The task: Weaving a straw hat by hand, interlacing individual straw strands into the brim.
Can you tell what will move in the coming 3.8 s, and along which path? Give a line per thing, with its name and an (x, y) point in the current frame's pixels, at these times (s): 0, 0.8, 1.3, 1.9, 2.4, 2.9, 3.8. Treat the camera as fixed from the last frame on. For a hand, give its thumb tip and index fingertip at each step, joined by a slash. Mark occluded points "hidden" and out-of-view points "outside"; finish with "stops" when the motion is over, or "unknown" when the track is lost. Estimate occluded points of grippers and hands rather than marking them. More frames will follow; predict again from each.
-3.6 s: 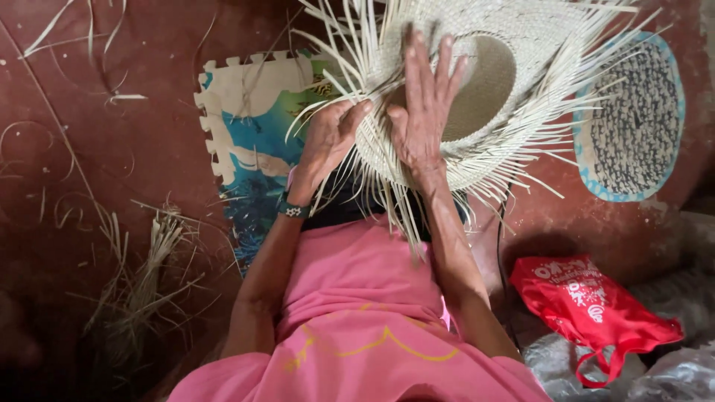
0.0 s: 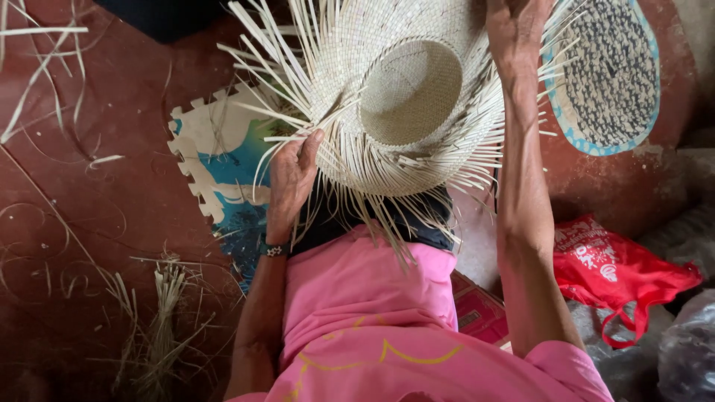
left hand: (319, 137)/(311, 162) (320, 137)/(316, 157) (309, 130)/(305, 157) (320, 131)/(320, 144) (312, 123)/(314, 144) (312, 118)/(314, 132) (299, 134)/(305, 142)

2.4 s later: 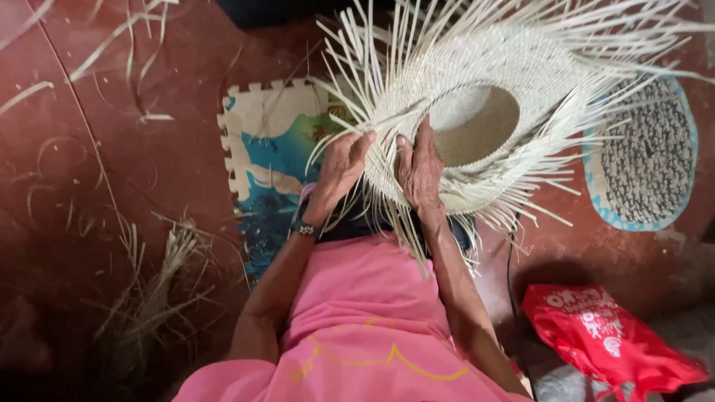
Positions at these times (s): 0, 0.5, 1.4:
right hand: (400, 139)/(425, 113) (402, 147)/(426, 121) (398, 145)/(416, 126)

